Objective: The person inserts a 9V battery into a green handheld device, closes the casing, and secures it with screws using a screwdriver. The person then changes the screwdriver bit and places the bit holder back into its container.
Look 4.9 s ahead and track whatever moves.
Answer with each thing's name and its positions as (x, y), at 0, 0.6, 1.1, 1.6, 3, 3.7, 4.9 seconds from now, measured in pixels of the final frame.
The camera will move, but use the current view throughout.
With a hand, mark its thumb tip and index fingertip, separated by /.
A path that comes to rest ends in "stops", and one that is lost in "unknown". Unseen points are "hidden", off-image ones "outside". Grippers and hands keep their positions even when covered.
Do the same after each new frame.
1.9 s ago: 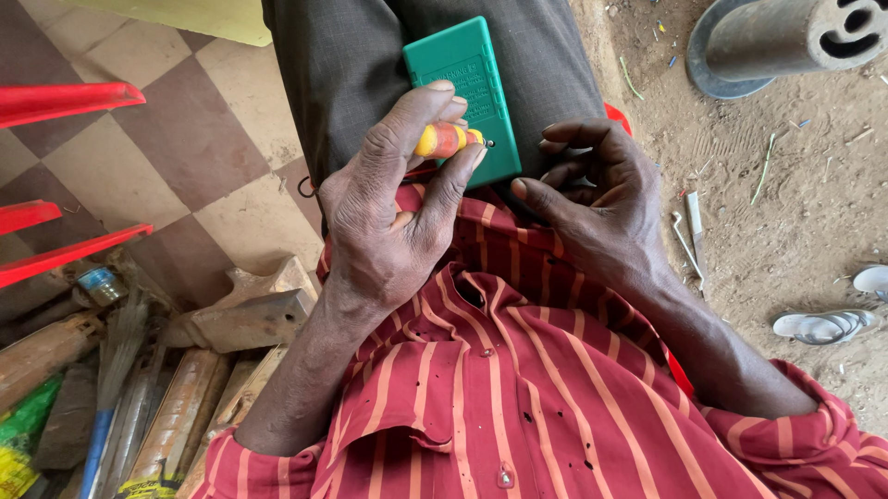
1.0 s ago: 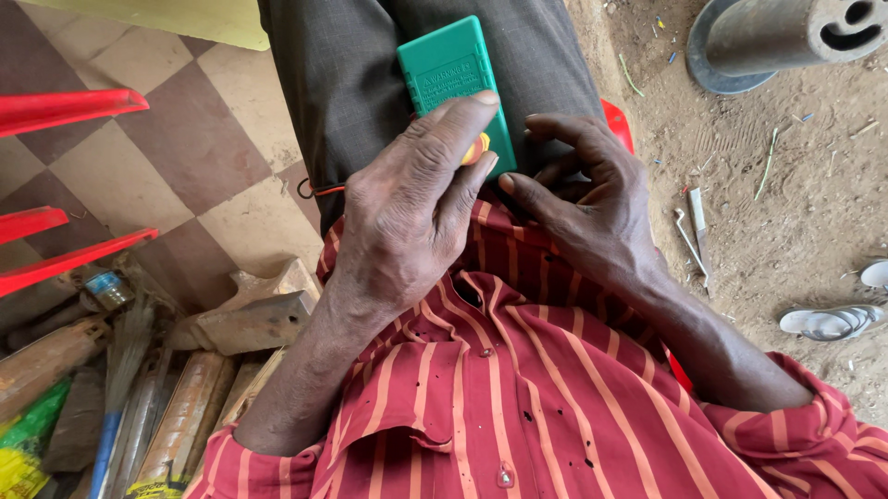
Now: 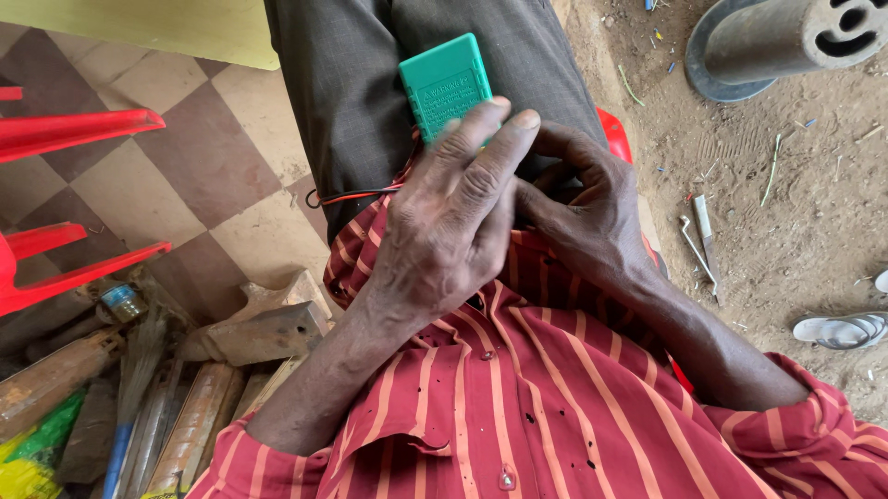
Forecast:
green handheld multimeter: (455, 111) (455, 111) (449, 106) (446, 109) (428, 94) (427, 94) (419, 100)
left hand: (511, 181)/(519, 126) (497, 163)/(507, 117) (497, 164)/(522, 122) (522, 170)/(533, 117) (485, 143)/(484, 70) unknown
right hand: (506, 183)/(517, 125) (497, 187)/(517, 129) (500, 178)/(507, 130) (494, 183)/(502, 132) (492, 154)/(494, 108) (484, 141)/(487, 111) (470, 75)/(468, 40)

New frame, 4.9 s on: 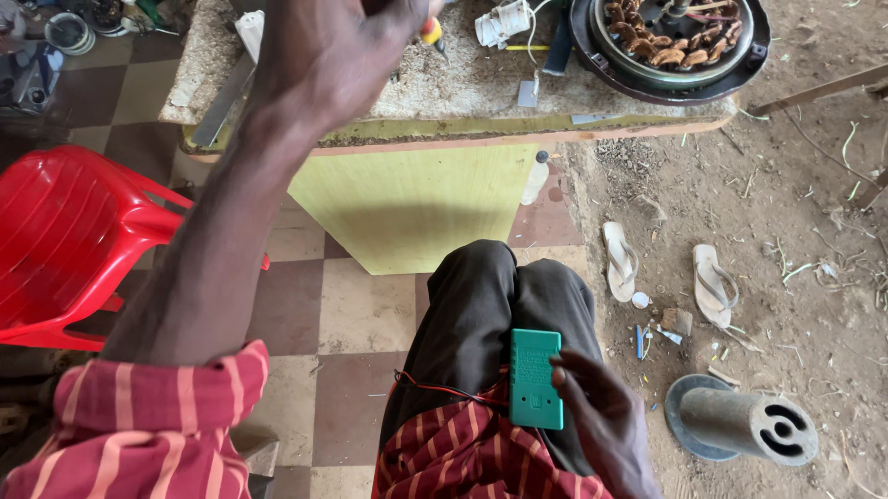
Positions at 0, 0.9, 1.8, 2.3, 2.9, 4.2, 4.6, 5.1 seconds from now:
red and yellow screwdriver: (429, 28) (512, 384) (512, 401) (528, 421) (518, 420) (519, 410) (527, 417) hidden
left hand: outside/(414, 4) (527, 401)/(520, 357) (523, 418)/(512, 361) (539, 449)/(537, 391) (537, 446)/(519, 379) (530, 423)/(539, 385) (535, 426)/(546, 394) (540, 435)/(560, 416)
right hand: (558, 378)/(558, 357) (569, 424)/(561, 399) (569, 450)/(568, 406) (566, 446)/(567, 405) (569, 453)/(571, 401) (547, 466)/(573, 422) stops

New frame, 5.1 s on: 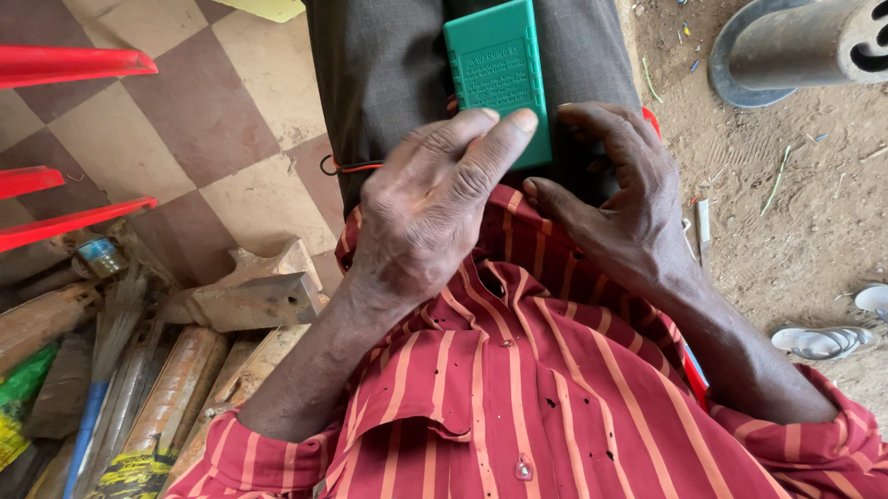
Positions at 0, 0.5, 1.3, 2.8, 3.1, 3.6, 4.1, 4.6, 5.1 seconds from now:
green handheld multimeter: (498, 85) (499, 85) (499, 85) (488, 95) (542, 119) (565, 136) (582, 116) (587, 117) (602, 104)
red and yellow screwdriver: hidden hidden hidden (447, 184) (470, 189) (481, 175) (481, 159) (497, 145) hidden
left hand: (505, 157)/(523, 116) (507, 168)/(513, 114) (511, 173)/(500, 109) (472, 177)/(454, 168) (487, 197)/(462, 179) (488, 189)/(480, 170) (512, 157)/(470, 158) (502, 156)/(479, 160) (503, 147)/(489, 143)
right hand: (530, 189)/(562, 113) (531, 190)/(566, 111) (532, 186)/(567, 108) (492, 138)/(538, 75) (525, 148)/(562, 100) (547, 157)/(572, 119) (549, 132)/(589, 90) (544, 133)/(584, 80) (543, 125)/(589, 66)

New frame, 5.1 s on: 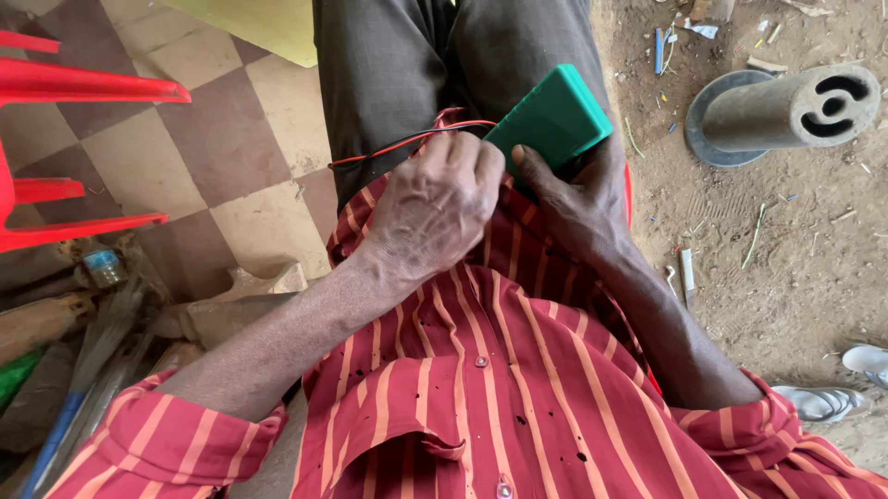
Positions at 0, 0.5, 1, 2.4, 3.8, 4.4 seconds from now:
green handheld multimeter: (549, 125) (549, 111) (546, 109) (554, 103) (561, 97) (563, 93)
red and yellow screwdriver: hidden hidden hidden (458, 152) (480, 131) (485, 124)
left hand: (482, 168)/(470, 165) (483, 145)/(462, 147) (490, 141)/(494, 138) (483, 136)/(485, 129) (494, 134)/(493, 129) (483, 131)/(495, 116)
right hand: (516, 152)/(555, 108) (517, 141)/(532, 116) (507, 156)/(530, 118) (510, 150)/(536, 106) (515, 142)/(541, 104) (517, 141)/(539, 95)

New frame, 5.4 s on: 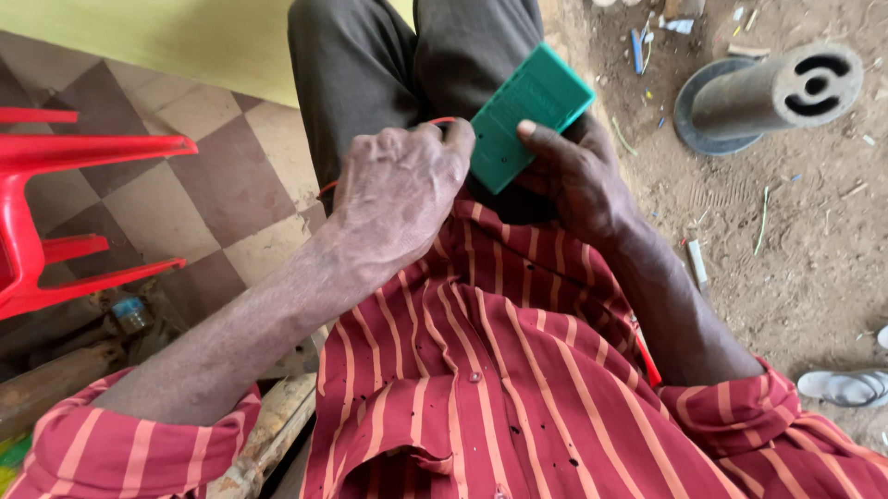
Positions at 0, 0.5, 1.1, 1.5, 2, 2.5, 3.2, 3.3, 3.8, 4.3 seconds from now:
green handheld multimeter: (527, 118) (520, 120) (511, 125) (511, 120) (499, 108) (502, 96) (491, 93) (491, 93) (501, 84) (499, 82)
red and yellow screwdriver: (466, 169) (471, 180) (462, 185) hidden hidden hidden (440, 165) (433, 166) hidden hidden
left hand: (434, 165)/(447, 134) (484, 185)/(464, 181) (478, 180)/(459, 191) (466, 190)/(457, 200) (468, 159)/(453, 155) (473, 171)/(471, 159) (459, 138)/(464, 147) (454, 135)/(460, 143) (482, 138)/(471, 130) (471, 128)/(466, 129)
right hand: (526, 130)/(520, 104) (529, 127)/(520, 106) (501, 150)/(520, 111) (501, 143)/(517, 109) (492, 130)/(506, 105) (491, 128)/(504, 91) (477, 111)/(496, 54) (474, 112)/(493, 53) (480, 100)/(514, 34) (478, 97)/(510, 33)

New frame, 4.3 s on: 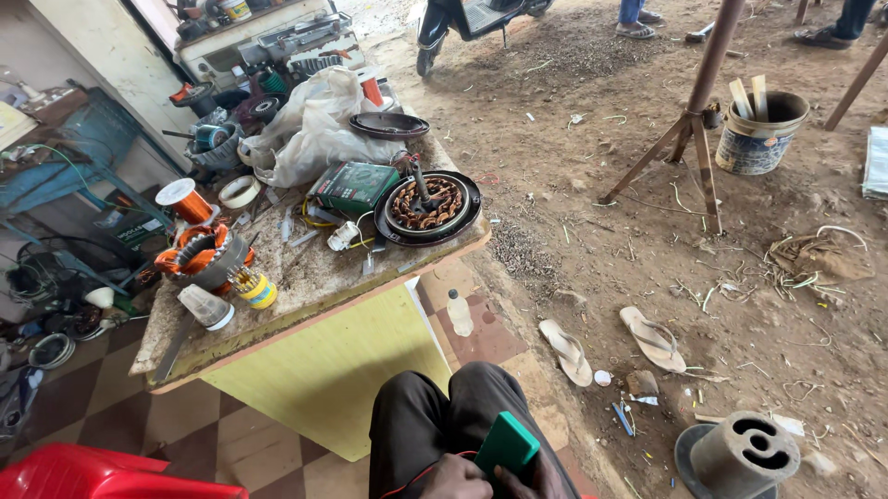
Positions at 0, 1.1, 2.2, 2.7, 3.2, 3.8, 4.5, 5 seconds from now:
green handheld multimeter: (505, 450) (506, 450) (513, 444) (506, 449) (512, 453) (515, 498) (461, 475) (461, 475)
red and yellow screwdriver: hidden hidden hidden hidden (473, 491) (380, 436) (406, 438) (310, 413)
left hand: (489, 486)/(486, 488) outside/(489, 489) outside/(488, 490) outside (481, 497)/(481, 484) (373, 409)/(401, 407) (407, 439)/(416, 416) (327, 401)/(319, 391)
right hand: (491, 460)/(509, 420) (499, 464)/(515, 435) (503, 455)/(516, 435) (499, 456)/(514, 429) (507, 456)/(517, 433) (522, 495)/(538, 453) (462, 438)/(459, 421) (354, 387)/(350, 378)

